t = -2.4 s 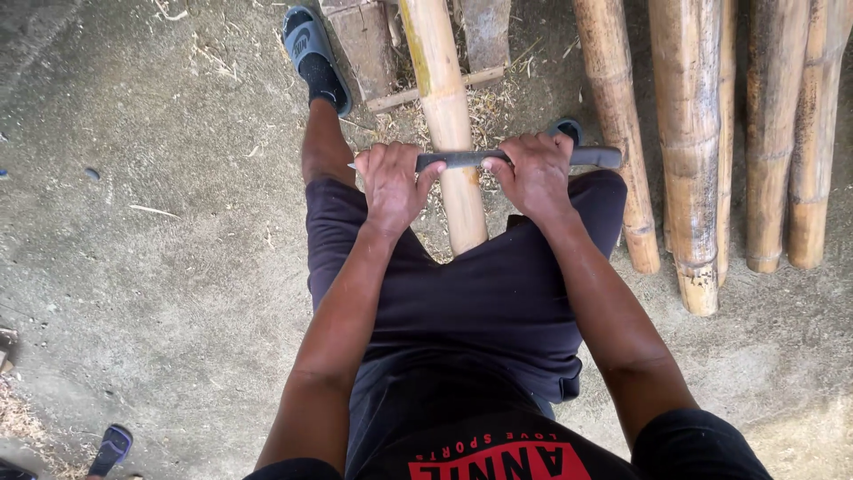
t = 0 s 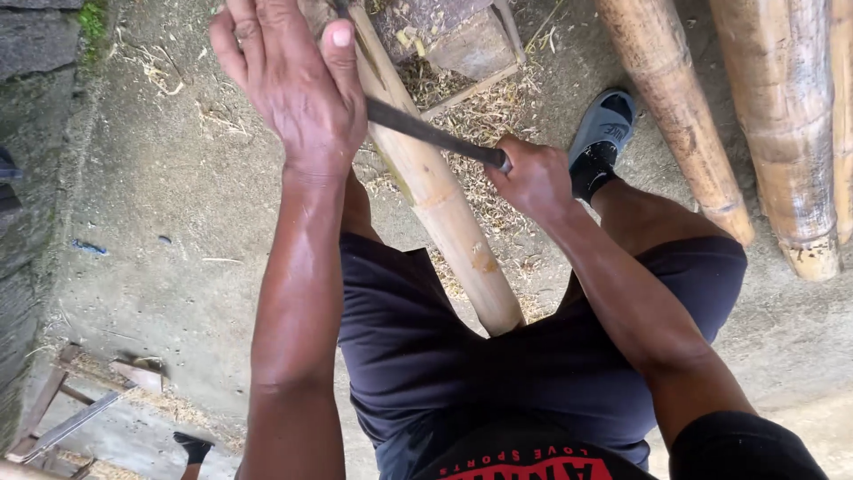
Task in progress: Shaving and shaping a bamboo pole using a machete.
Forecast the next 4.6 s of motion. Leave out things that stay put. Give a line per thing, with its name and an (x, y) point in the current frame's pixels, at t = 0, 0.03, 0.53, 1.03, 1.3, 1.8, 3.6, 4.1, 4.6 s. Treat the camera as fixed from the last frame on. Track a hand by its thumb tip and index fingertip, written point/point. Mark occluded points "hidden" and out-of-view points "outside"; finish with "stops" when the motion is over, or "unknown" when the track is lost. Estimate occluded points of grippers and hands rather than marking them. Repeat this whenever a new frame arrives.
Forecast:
machete: (413, 128) (413, 126) (402, 86) (436, 97) (510, 179) (508, 143) (506, 160) (514, 162) (503, 158)
left hand: (328, 40)/outside (328, 40)/outside (301, 5)/outside (387, 11)/(386, 35) (536, 153)/(487, 132) (550, 99)/(490, 105) unknown
right hand: (489, 160)/(494, 156) (490, 162)/(495, 157) (479, 128)/(488, 133) (502, 136)/(505, 136) (563, 202)/(579, 202) (551, 181)/(563, 180) (537, 192)/(547, 195) stops

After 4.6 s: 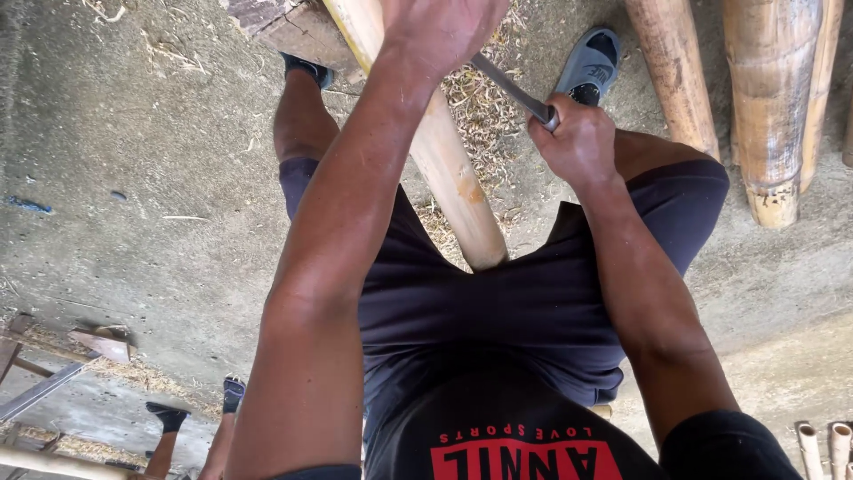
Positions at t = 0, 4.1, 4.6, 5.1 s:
machete: (490, 72) (495, 61) (450, 22) outside
pale shaved bamboo pole: (439, 140) (439, 140) (439, 140) (473, 98)
right hand: (533, 115)/(544, 120) (530, 120)/(548, 121) (524, 121)/(540, 110) (515, 65)/(533, 62)

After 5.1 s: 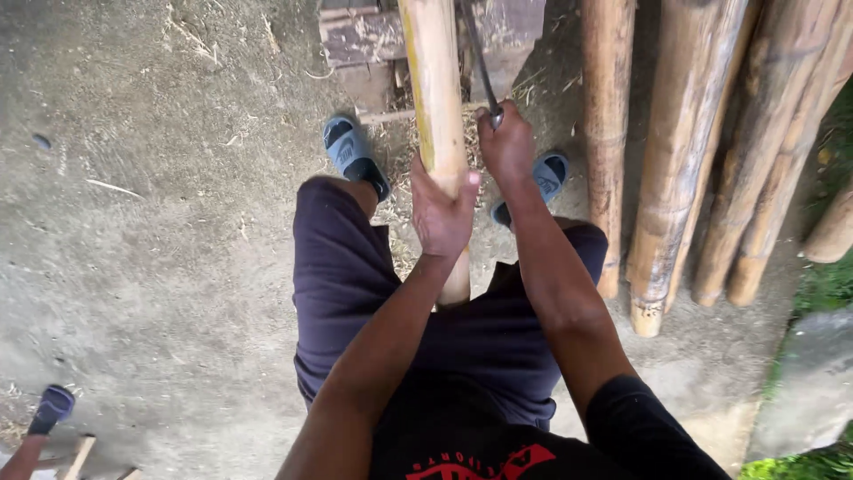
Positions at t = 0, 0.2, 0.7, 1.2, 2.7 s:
machete: (475, 47) (443, 52) (430, 62) (467, 67) (438, 94)
pale shaved bamboo pole: (441, 120) (437, 103) (432, 134) (421, 156) (439, 133)
left hand: (477, 174)/(415, 153) (485, 183)/(425, 158) (488, 200)/(422, 171) (479, 209)/(416, 181) (426, 111)/(388, 51)
right hand: (476, 120)/(489, 124) (484, 124)/(493, 123) (486, 131)/(494, 123) (486, 130)/(498, 120) (503, 111)/(522, 98)

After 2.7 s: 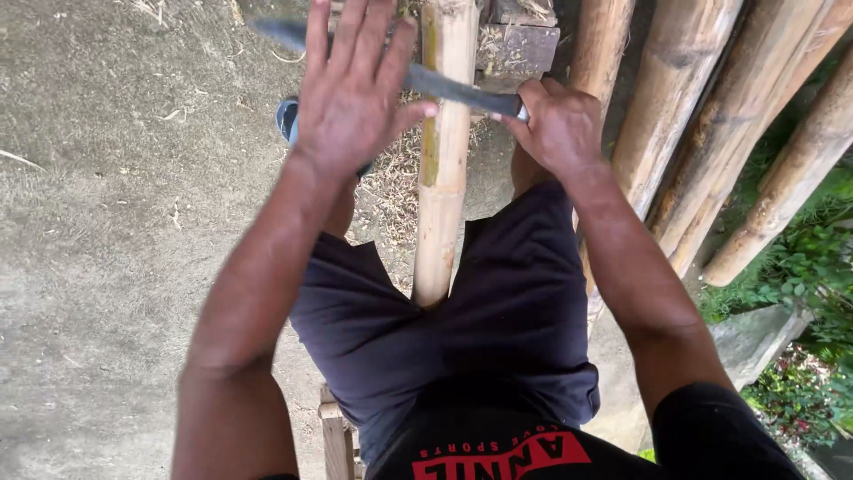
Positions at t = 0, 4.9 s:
machete: (433, 84) (479, 44)
left hand: (431, 105)/(396, 26) outside/(419, 1)
right hand: (504, 113)/(526, 102) (557, 79)/(569, 91)

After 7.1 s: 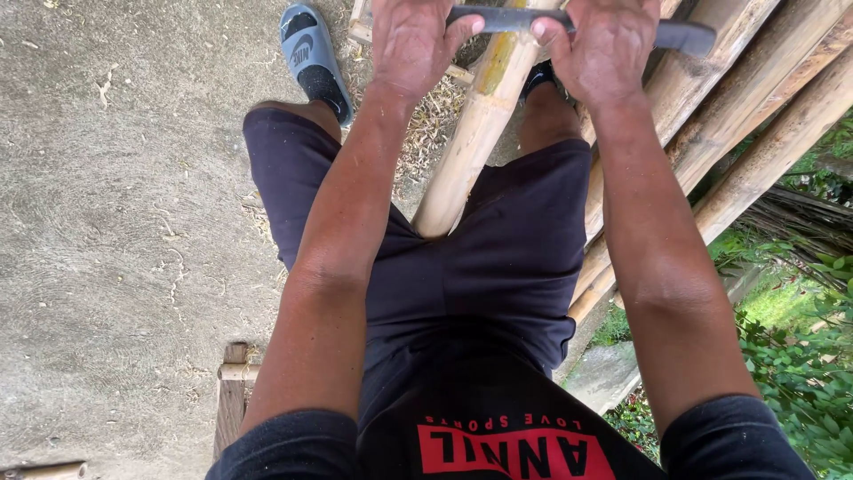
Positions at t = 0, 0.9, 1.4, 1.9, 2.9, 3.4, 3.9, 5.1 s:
machete: (522, 20) hidden hidden (517, 15) (533, 28) (529, 14) outside (517, 107)
left hand: (483, 22)/(454, 7) outside unknown

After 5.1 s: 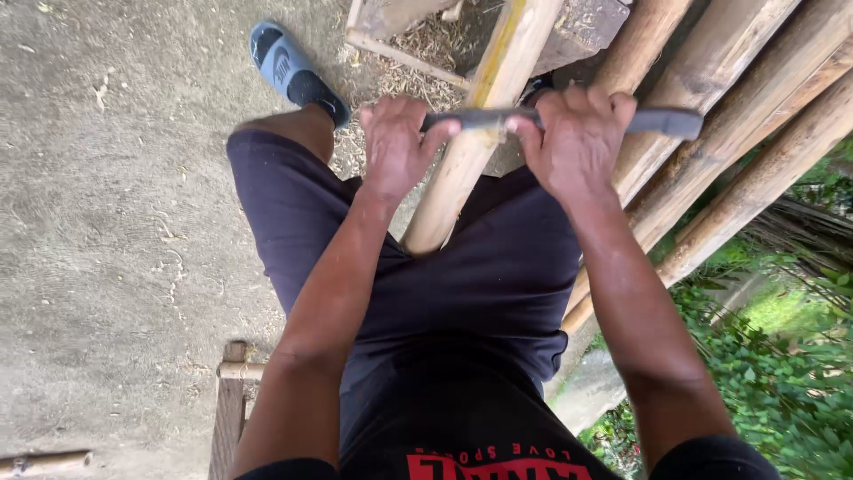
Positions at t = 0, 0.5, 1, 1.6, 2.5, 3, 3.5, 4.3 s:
machete: (513, 120) (514, 115) outside (549, 60) (498, 178) (568, 19) (554, 70) (534, 142)
right hand: (516, 111)/(552, 116) (521, 106)/(550, 116) outside (556, 65)/(588, 74) (504, 173)/(532, 176) (580, 40)/(598, 44) unknown

